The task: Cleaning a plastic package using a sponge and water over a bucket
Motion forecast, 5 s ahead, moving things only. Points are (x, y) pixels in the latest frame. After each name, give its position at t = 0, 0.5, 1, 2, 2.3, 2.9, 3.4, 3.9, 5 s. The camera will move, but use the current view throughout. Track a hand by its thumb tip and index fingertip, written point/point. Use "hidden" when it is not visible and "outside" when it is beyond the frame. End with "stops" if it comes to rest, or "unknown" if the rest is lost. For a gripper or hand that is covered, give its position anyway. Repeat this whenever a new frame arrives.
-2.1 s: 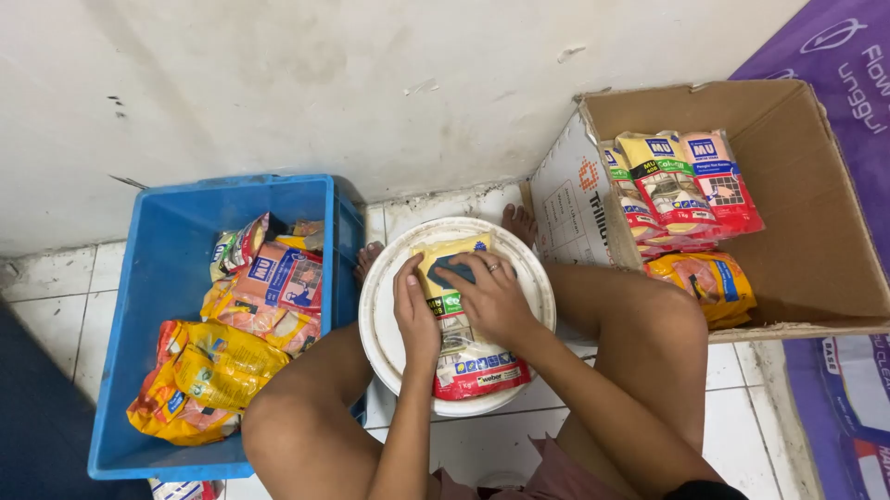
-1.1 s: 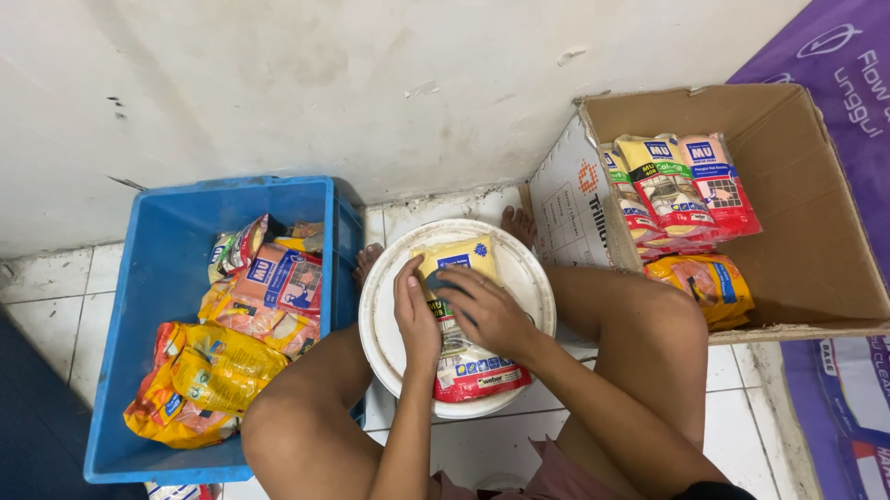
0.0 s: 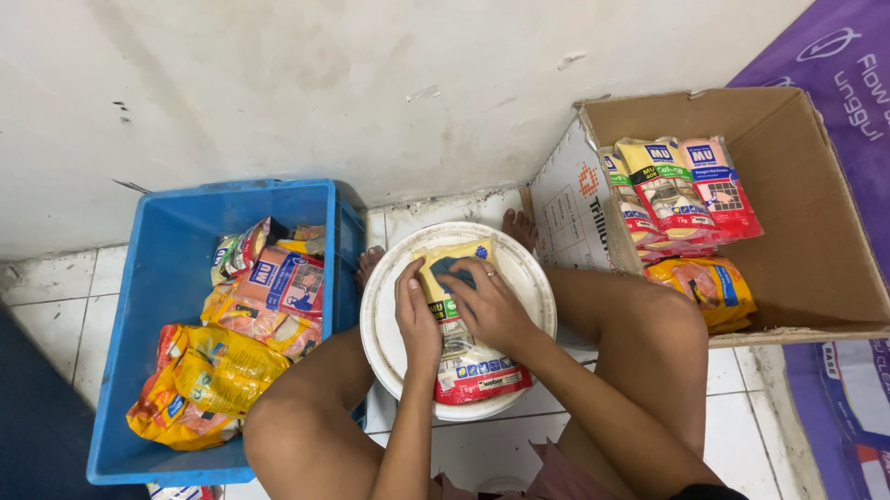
dark blue sponge pad: (451, 274) (464, 262) (452, 275) (446, 287) (449, 284) (461, 274) (444, 288) (442, 275) (463, 260)
right hand: (456, 294)/(441, 279) (465, 280)/(452, 262) (455, 296)/(442, 280) (452, 308)/(435, 298) (452, 303)/(437, 288) (460, 290)/(446, 273) (444, 313)/(429, 298) (452, 295)/(434, 282) (463, 277)/(451, 254)

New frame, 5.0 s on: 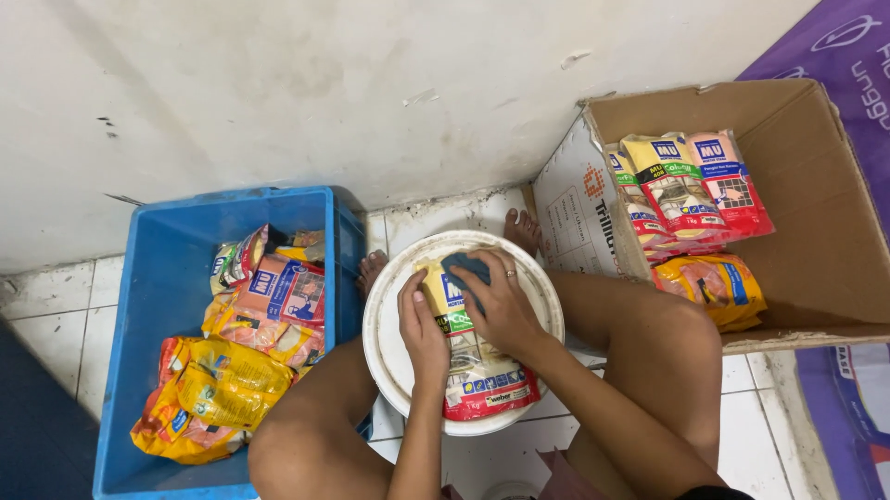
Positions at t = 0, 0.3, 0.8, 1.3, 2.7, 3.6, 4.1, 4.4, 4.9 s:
dark blue sponge pad: (466, 272) (453, 283) (457, 285) (455, 298) (458, 310) (458, 310) (455, 312) (470, 292) (474, 294)
right hand: (466, 289)/(453, 267) (461, 301)/(445, 286) (464, 305)/(448, 291) (457, 317)/(445, 302) (463, 333)/(457, 325) (462, 330)/(453, 316) (459, 331)/(453, 317) (472, 318)/(467, 299) (474, 320)/(470, 300)

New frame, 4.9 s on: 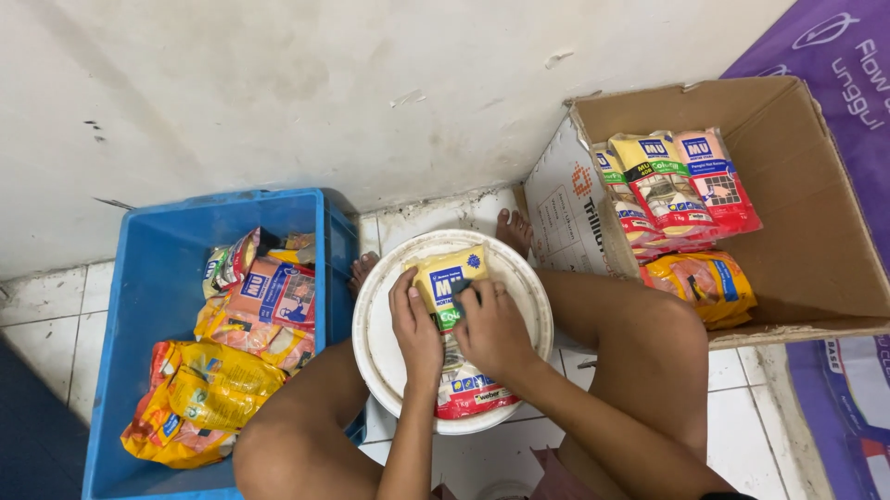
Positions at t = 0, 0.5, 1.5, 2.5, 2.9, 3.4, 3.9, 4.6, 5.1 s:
dark blue sponge pad: (463, 293) (447, 317) (443, 313) (438, 285) (439, 288) (443, 284) (452, 285) (435, 301) (436, 300)
right hand: (464, 319)/(459, 299) (453, 333)/(447, 321) (455, 326)/(444, 322) (450, 304)/(436, 296) (445, 308)/(434, 301) (448, 298)/(441, 275) (456, 297)/(459, 292) (444, 320)/(434, 313) (444, 311)/(434, 303)

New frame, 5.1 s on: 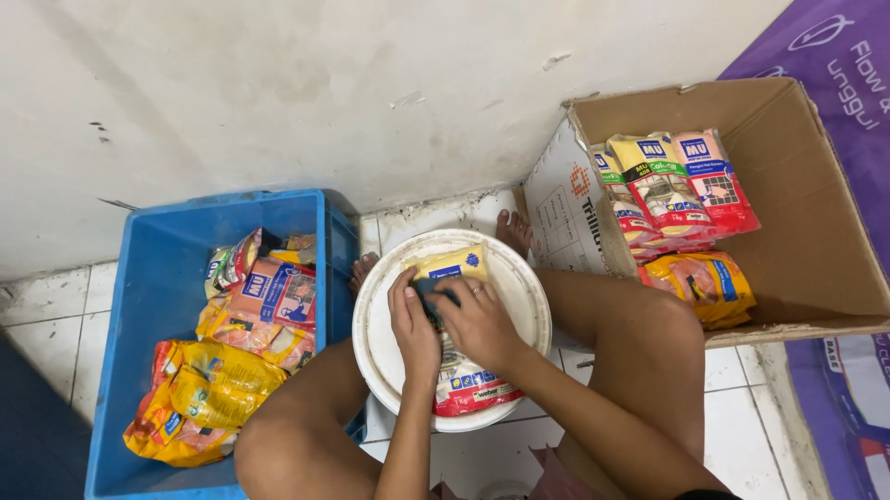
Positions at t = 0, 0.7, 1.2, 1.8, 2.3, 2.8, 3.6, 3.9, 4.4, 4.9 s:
dark blue sponge pad: (434, 297) (453, 286) (445, 294) (439, 307) (449, 293) (458, 283) (460, 283) (439, 305) (445, 287) (445, 288)
right hand: (442, 309)/(432, 300) (462, 304)/(457, 291) (447, 310)/(450, 300) (435, 323)/(443, 307) (441, 307)/(442, 288) (449, 296)/(451, 278) (453, 297)/(448, 278) (436, 324)/(430, 310) (440, 304)/(437, 287) (442, 303)/(440, 289)

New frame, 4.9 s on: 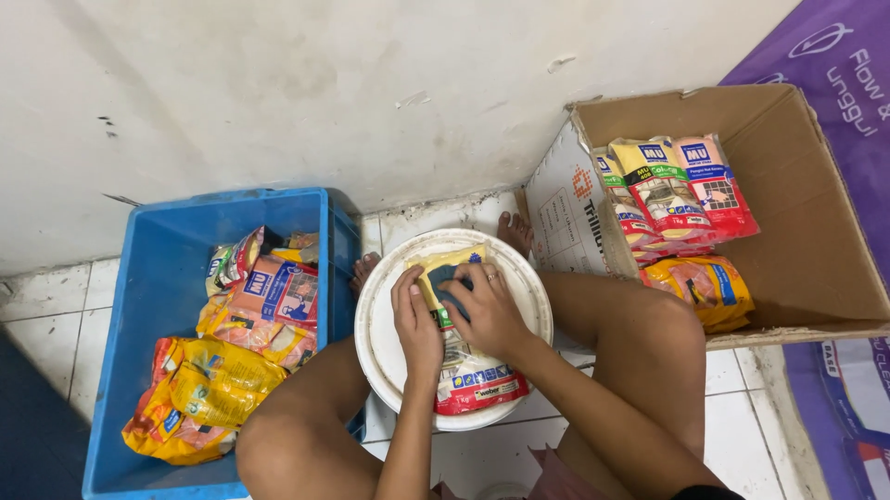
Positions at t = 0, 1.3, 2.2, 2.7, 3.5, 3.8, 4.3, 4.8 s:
dark blue sponge pad: (448, 286) (454, 281) (474, 257) (463, 284) (461, 273) (455, 289) (459, 284) (462, 283)
right hand: (445, 302)/(443, 288) (452, 301)/(445, 282) (469, 270)/(469, 247) (435, 313)/(424, 297) (445, 297)/(443, 262) (436, 317)/(422, 301) (440, 315)/(427, 306) (449, 314)/(428, 313)

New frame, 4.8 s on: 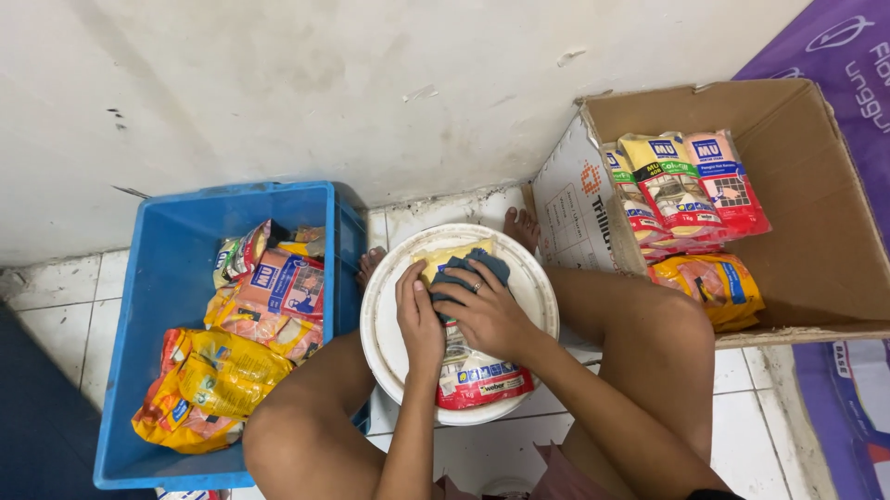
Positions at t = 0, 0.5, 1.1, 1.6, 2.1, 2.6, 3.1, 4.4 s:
right hand: (454, 310)/(433, 309) (460, 312)/(434, 315) (462, 304)/(440, 298) (443, 313)/(441, 284) (443, 312)/(439, 286) (445, 301)/(455, 254) (446, 299)/(453, 255) (437, 327)/(424, 293)

